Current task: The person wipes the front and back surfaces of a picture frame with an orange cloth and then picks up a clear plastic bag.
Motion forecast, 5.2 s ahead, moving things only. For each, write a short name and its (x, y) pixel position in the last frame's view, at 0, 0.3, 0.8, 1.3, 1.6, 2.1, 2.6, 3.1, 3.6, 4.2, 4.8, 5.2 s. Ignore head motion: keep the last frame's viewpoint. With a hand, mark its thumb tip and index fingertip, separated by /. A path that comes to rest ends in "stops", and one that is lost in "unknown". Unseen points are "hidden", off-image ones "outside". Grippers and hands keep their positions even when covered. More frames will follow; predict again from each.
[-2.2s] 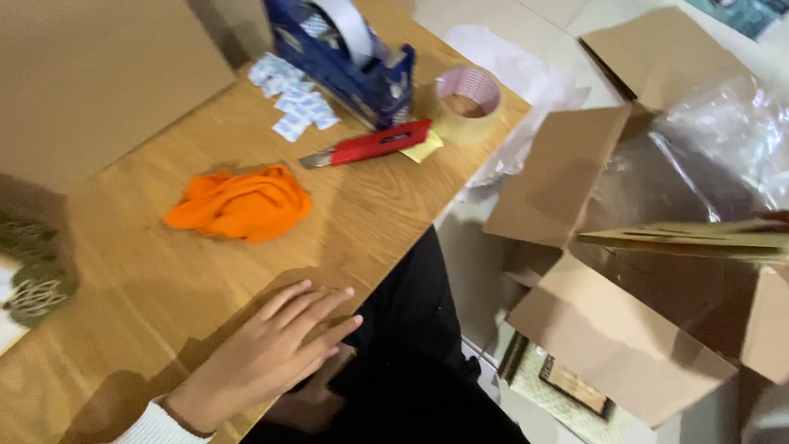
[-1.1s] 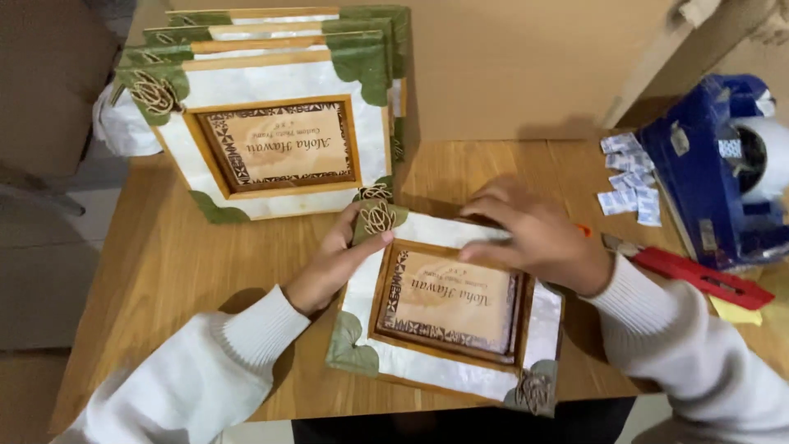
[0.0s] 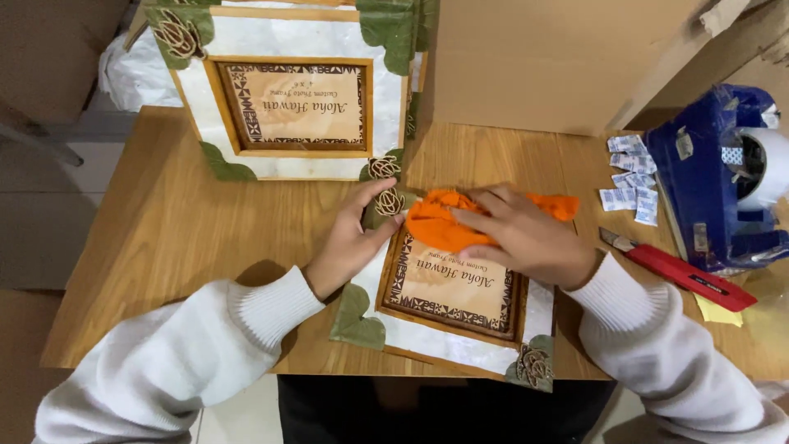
white picture frame with green corners: (450, 286) (454, 287) (456, 288) (456, 288) (456, 290) (461, 296) (455, 301) (451, 304) (458, 305) (466, 320) (469, 291) (468, 289)
orange cloth: (454, 220) (528, 158) (453, 231) (422, 230) (413, 207) (479, 222) (398, 230) (510, 233) (387, 233) (374, 238) (373, 320) (376, 239)
left hand: (399, 218)/(393, 178) (407, 226)/(411, 187) (436, 267)/(440, 211) (428, 256)/(422, 186) (385, 210)/(415, 205) (472, 249)/(496, 252) (379, 236)/(405, 253) (516, 256)/(526, 259) (373, 255)/(393, 262) (357, 252)/(377, 247) (374, 357)/(393, 347) (364, 272)/(388, 247)
right hand: (459, 257)/(444, 215) (515, 173)/(512, 162) (478, 208)/(491, 173) (454, 270)/(432, 219) (482, 213)/(471, 195) (494, 192)/(482, 196) (488, 194)/(472, 201) (526, 162)/(484, 167) (517, 169)/(476, 189) (471, 271)/(459, 235) (482, 251)/(481, 224) (482, 249)/(477, 227)

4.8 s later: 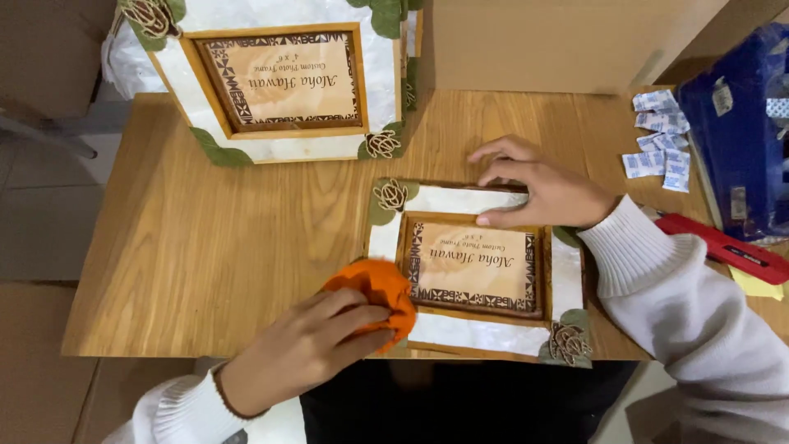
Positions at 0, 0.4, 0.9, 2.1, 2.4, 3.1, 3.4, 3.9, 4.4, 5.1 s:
white picture frame with green corners: (475, 268) (474, 266) (467, 261) (462, 256) (465, 261) (482, 297) (477, 295) (453, 253) (460, 261) (489, 305)
orange cloth: (372, 300) (374, 217) (371, 309) (449, 306) (493, 324) (372, 263) (364, 263) (370, 295) (464, 332) (378, 273)
left hand: (372, 338)/(391, 327) (361, 252)/(384, 226) (398, 334)/(405, 313) (479, 329)/(478, 304) (531, 349)/(537, 331) (375, 281)/(375, 262) (375, 285)/(374, 267) (386, 318)/(395, 296) (502, 357)/(495, 351) (381, 292)/(385, 274)
right hand: (486, 226)/(484, 196) (486, 224)/(480, 200) (484, 214)/(484, 190) (486, 214)/(491, 189) (486, 218)/(482, 187) (495, 245)/(473, 211) (485, 250)/(470, 215) (476, 212)/(474, 176) (484, 222)/(473, 183) (491, 258)/(470, 223)

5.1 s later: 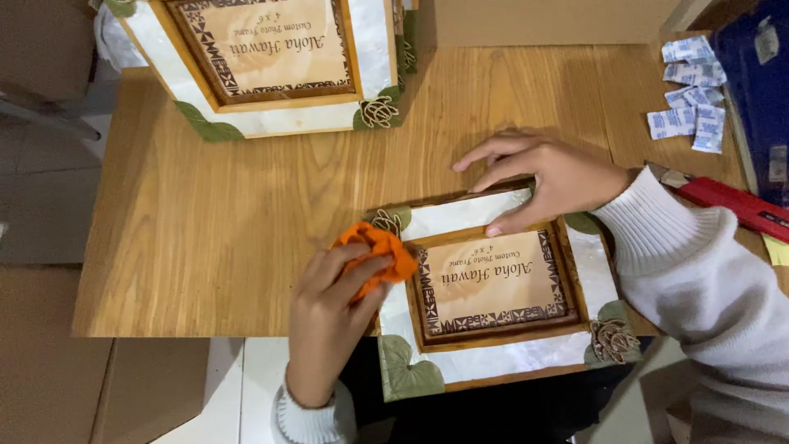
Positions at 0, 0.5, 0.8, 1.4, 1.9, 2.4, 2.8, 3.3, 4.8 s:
white picture frame with green corners: (496, 286) (485, 279) (479, 282) stops
orange cloth: (375, 255) (408, 350) (515, 341) (407, 360) (370, 246) (443, 326) (442, 277) (420, 275) (450, 236)
left hand: (379, 276)/(382, 257) (442, 386)/(440, 373) (561, 375)/(555, 361) (439, 388)/(445, 385) (376, 271)/(386, 252) (414, 342)/(406, 303) (418, 303)/(393, 238) (432, 311)/(410, 252) (408, 276)/(370, 218)
right hand: (497, 237)/(474, 199) (492, 231)/(472, 192) (485, 230)/(467, 190) (490, 232)/(468, 191) (490, 234)/(467, 192) (476, 333)/(422, 210) (459, 287)/(442, 247) (445, 297)/(419, 277) (472, 264)/(419, 222)

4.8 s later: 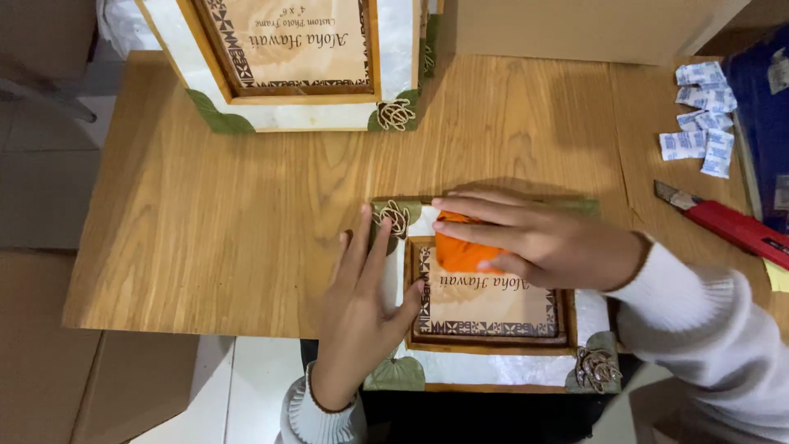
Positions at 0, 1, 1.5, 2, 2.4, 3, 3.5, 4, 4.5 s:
white picture frame with green corners: (489, 294) (490, 302) (483, 295) (483, 295) (477, 294) (477, 293) (485, 293) (489, 240) (485, 241)
orange cloth: (466, 244) (548, 235) (665, 223) (573, 224) (612, 347) (635, 352) (638, 364) (617, 317) (630, 280)
left hand: (419, 282)/(385, 221) (415, 282)/(392, 223) (412, 286)/(383, 227) (405, 282)/(393, 229) (403, 283)/(389, 228) (403, 283)/(390, 228) (414, 290)/(414, 246) (416, 251)/(417, 206) (453, 353)/(426, 266)
right hand: (486, 273)/(436, 228) (573, 248)/(533, 237) (701, 245)/(645, 221) (573, 246)/(553, 213) (657, 372)/(595, 336) (652, 363)/(606, 357) (634, 395)/(633, 349) (635, 349)/(607, 306) (656, 309)/(623, 273)

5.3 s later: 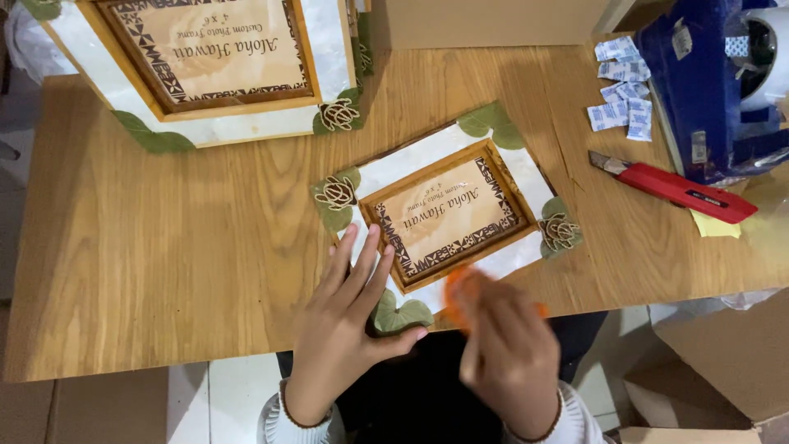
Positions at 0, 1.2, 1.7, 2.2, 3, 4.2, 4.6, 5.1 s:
white picture frame with green corners: (446, 215) (444, 213) (444, 213) (441, 208) (439, 211) (437, 212) (440, 212) (455, 232)
orange cloth: (475, 298) (564, 278) (607, 278) (521, 306) (525, 265) (517, 269) (459, 299) (548, 176)
left hand: (429, 324)/(395, 247) (426, 324)/(400, 250) (426, 323)/(400, 250) (425, 323)/(399, 246) (427, 331)/(397, 247) (425, 324)/(394, 250) (417, 327)/(410, 260) (411, 340)/(424, 292)
right hand: (508, 311)/(475, 277) (568, 281)/(570, 250) (606, 296)/(618, 255) (497, 347)/(489, 308) (507, 294)/(495, 259) (520, 278)/(505, 249) (465, 313)/(439, 296) (574, 199)/(548, 161)

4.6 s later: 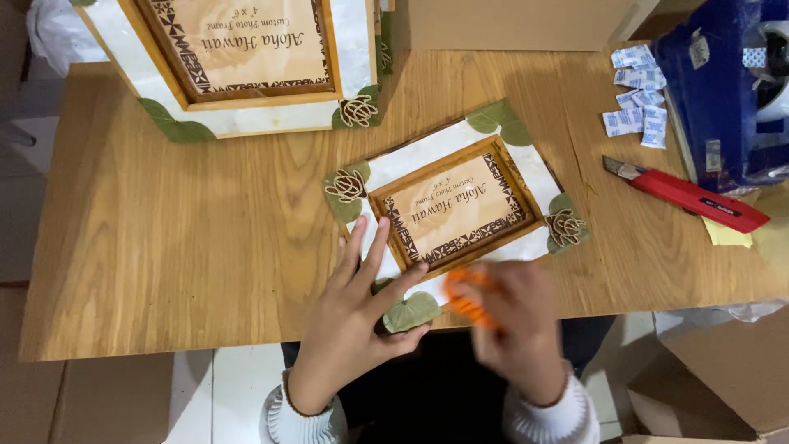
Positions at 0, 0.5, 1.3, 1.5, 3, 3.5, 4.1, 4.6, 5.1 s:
white picture frame with green corners: (455, 210) (469, 230) (480, 239) (492, 228) (455, 222) (455, 222) (457, 224) stops
orange cloth: (471, 296) (563, 178) (602, 280) (576, 319) (551, 279) (543, 307) (568, 286) (593, 319) (553, 251)
left hand: (427, 323)/(424, 256) (420, 335)/(437, 287) (420, 331)/(431, 281) (404, 289)/(408, 257) (446, 336)/(435, 265) (444, 341)/(433, 265) (445, 339)/(434, 271) (445, 342)/(433, 269) (428, 344)/(428, 284)
right hand: (476, 310)/(451, 292) (587, 202)/(563, 163) (605, 293)/(575, 290) (576, 329)/(556, 305) (574, 302)/(528, 272) (558, 348)/(544, 315) (584, 305)/(580, 271) (583, 337)/(579, 309) (554, 285)/(549, 239)

